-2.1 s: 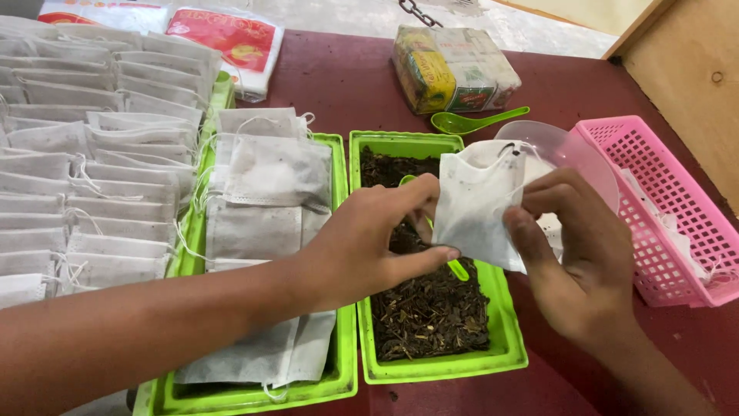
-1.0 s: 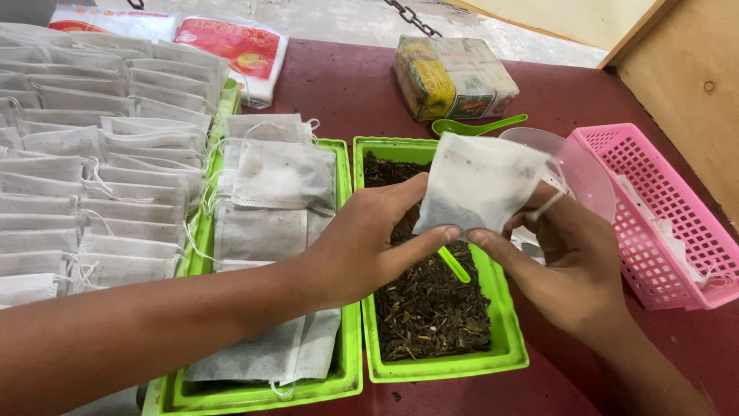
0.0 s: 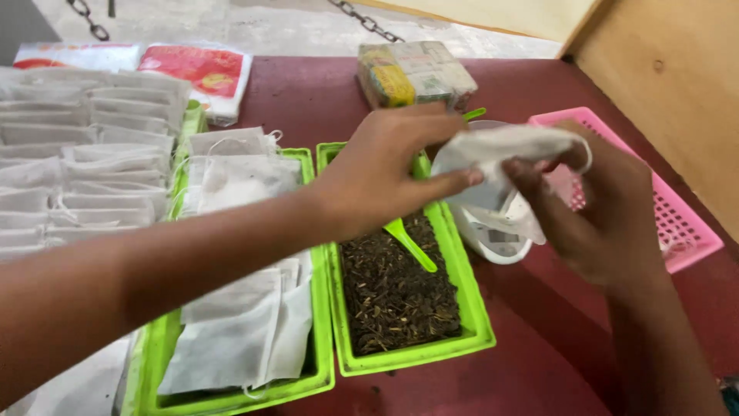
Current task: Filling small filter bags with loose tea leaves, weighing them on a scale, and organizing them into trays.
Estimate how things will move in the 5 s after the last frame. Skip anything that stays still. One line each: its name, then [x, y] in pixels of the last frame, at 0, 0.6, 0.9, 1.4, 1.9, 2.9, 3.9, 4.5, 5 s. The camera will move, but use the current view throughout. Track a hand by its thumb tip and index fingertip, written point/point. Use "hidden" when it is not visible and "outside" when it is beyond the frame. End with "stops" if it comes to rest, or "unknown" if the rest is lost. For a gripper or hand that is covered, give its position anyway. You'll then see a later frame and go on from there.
white drawstring filter bag: [497, 164] [503, 150] [499, 148] [501, 171] [495, 168] [501, 163] [519, 130] [376, 183] [253, 219]
left hand: [482, 176]/[475, 158] [518, 130]/[500, 109] [504, 117]/[506, 96] [505, 150]/[508, 118] [500, 156]/[498, 131] [499, 146]/[484, 146] [501, 135]/[485, 116] [348, 192]/[365, 174] [236, 236]/[243, 195]
right hand: [510, 166]/[512, 156] [541, 152]/[555, 120] [521, 169]/[516, 161] [535, 153]/[531, 153] [509, 180]/[507, 167] [529, 156]/[534, 159] [540, 128]/[545, 127] [414, 196]/[434, 151] [296, 218]/[282, 221]

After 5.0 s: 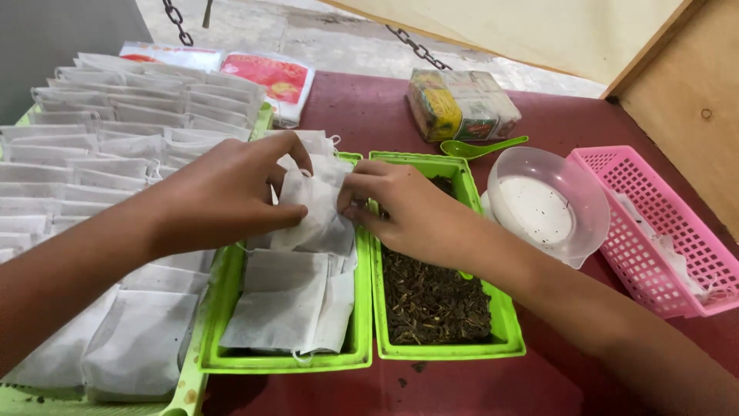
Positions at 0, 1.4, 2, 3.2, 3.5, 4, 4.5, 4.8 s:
white drawstring filter bag: [314, 206] [310, 230] hidden hidden hidden [297, 203] stops
white drawstring filter bag: hidden hidden hidden [689, 203] [671, 159] [461, 207] [437, 239] [439, 209]
left hand: [300, 218]/[307, 184] [305, 263]/[325, 202] [370, 227]/[377, 145] [679, 215]/[672, 189] [645, 169]/[656, 132] [461, 203]/[473, 144] [452, 223]/[455, 176] [443, 226]/[459, 175]
right hand: [350, 210]/[338, 211] [361, 252]/[344, 243] [668, 180]/[660, 179] outside/[728, 202] [723, 161]/[710, 135] [509, 235]/[533, 217] [450, 245]/[467, 231] [469, 233]/[459, 238]

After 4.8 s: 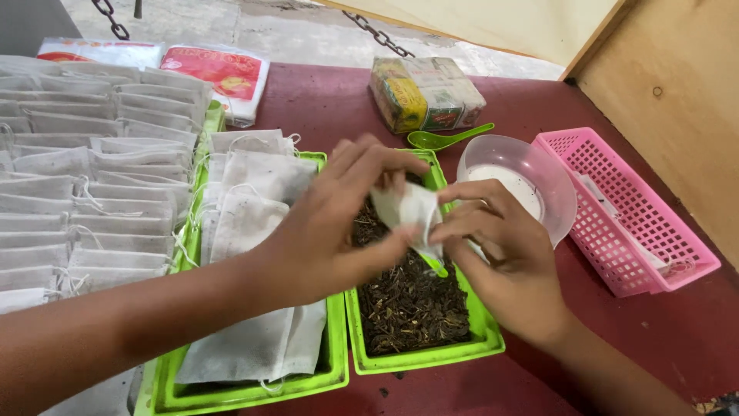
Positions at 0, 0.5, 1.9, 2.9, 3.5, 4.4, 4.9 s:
white drawstring filter bag: [409, 211] [420, 212] [382, 192] [384, 199] stops
green plastic spoon: [434, 263] [434, 263] [412, 228] [429, 189] [431, 222] stops
left hand: [414, 232]/[428, 175] [382, 246]/[426, 168] [393, 217]/[404, 160] [389, 231]/[402, 167] [396, 242]/[408, 157] [394, 238]/[404, 151] [391, 236]/[403, 150]
right hand: [442, 233]/[432, 239] [450, 228]/[441, 205] [430, 254]/[450, 255] [448, 221]/[448, 213] [476, 211]/[475, 211] [482, 208]/[480, 211] [493, 212]/[490, 203]

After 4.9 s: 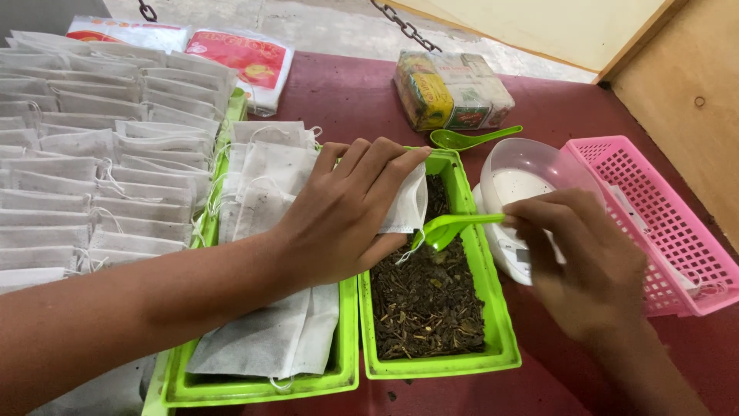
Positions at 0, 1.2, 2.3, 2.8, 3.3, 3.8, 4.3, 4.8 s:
white drawstring filter bag: [403, 200] [400, 198] [399, 197] [401, 198] [395, 194] [392, 200] [390, 207] [397, 214]
green plastic spoon: [453, 226] [447, 242] [436, 215] [443, 203] [457, 190] [470, 182] [455, 202] [437, 209]
left hand: [406, 239]/[425, 151] [404, 236]/[420, 148] [405, 236]/[418, 148] [404, 237]/[421, 151] [392, 228]/[417, 149] [403, 239]/[414, 154] [406, 238]/[407, 178] [410, 247]/[417, 189]
right hand: [516, 221]/[513, 212] [521, 241]/[490, 221] [463, 241]/[453, 224] [471, 219]/[470, 221] [506, 196]/[511, 185] [534, 179]/[544, 170] [520, 194]/[530, 186] [487, 221]/[492, 218]

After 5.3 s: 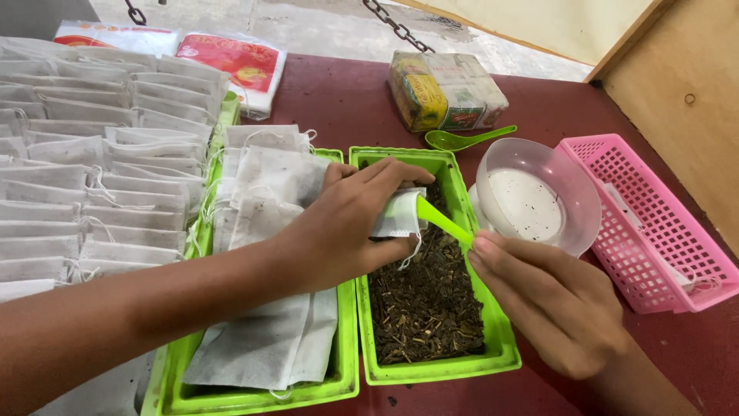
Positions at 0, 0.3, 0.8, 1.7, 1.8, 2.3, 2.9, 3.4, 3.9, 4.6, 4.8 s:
white drawstring filter bag: [395, 214] [387, 197] [385, 194] [448, 200] [453, 201] [458, 207] [561, 159] [537, 189] [529, 190] stops
green plastic spoon: [436, 217] [459, 183] [433, 218] [453, 262] stops
left hand: [414, 243]/[431, 189] [423, 208]/[431, 175] [380, 157]/[436, 161] [441, 255]/[445, 239] [434, 248]/[443, 227] [445, 252]/[437, 242] [545, 172]/[514, 178] [518, 191]/[513, 167] [542, 146]/[535, 125] [517, 179]/[534, 153] [516, 180]/[527, 162]
right hand: [487, 279]/[480, 254] [523, 278]/[549, 231] [460, 239]/[461, 232] [483, 233]/[497, 228] [494, 231]/[500, 225] [463, 253]/[466, 225] [587, 176]/[591, 175] [554, 197]/[559, 158] [562, 178]/[586, 162] [557, 177]/[569, 171] [568, 172]/[570, 172]

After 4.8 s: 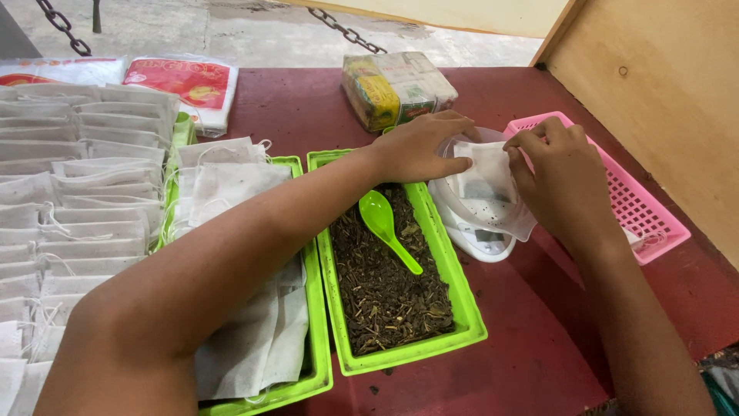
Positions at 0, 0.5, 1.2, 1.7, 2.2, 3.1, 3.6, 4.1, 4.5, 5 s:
white drawstring filter bag: [482, 171] [482, 171] [482, 170] [482, 171] [484, 172] [484, 173] [485, 173] [479, 172] [504, 137] [478, 149]
left hand: [468, 164]/[477, 146] [468, 165]/[481, 148] [468, 163]/[480, 147] [471, 159]/[475, 164] [473, 159]/[471, 176] [476, 163]/[473, 171] [470, 166]/[470, 177] [468, 174]/[476, 154] [493, 155]/[492, 116] [473, 161]/[455, 159]
right hand: [514, 151]/[517, 150] [508, 157]/[513, 152] [505, 160]/[513, 154] [504, 162]/[514, 154] [504, 161]/[514, 162] [503, 162]/[515, 159] [501, 162]/[507, 166] [505, 168]/[508, 165] [540, 124]/[546, 124] [472, 173]/[486, 145]

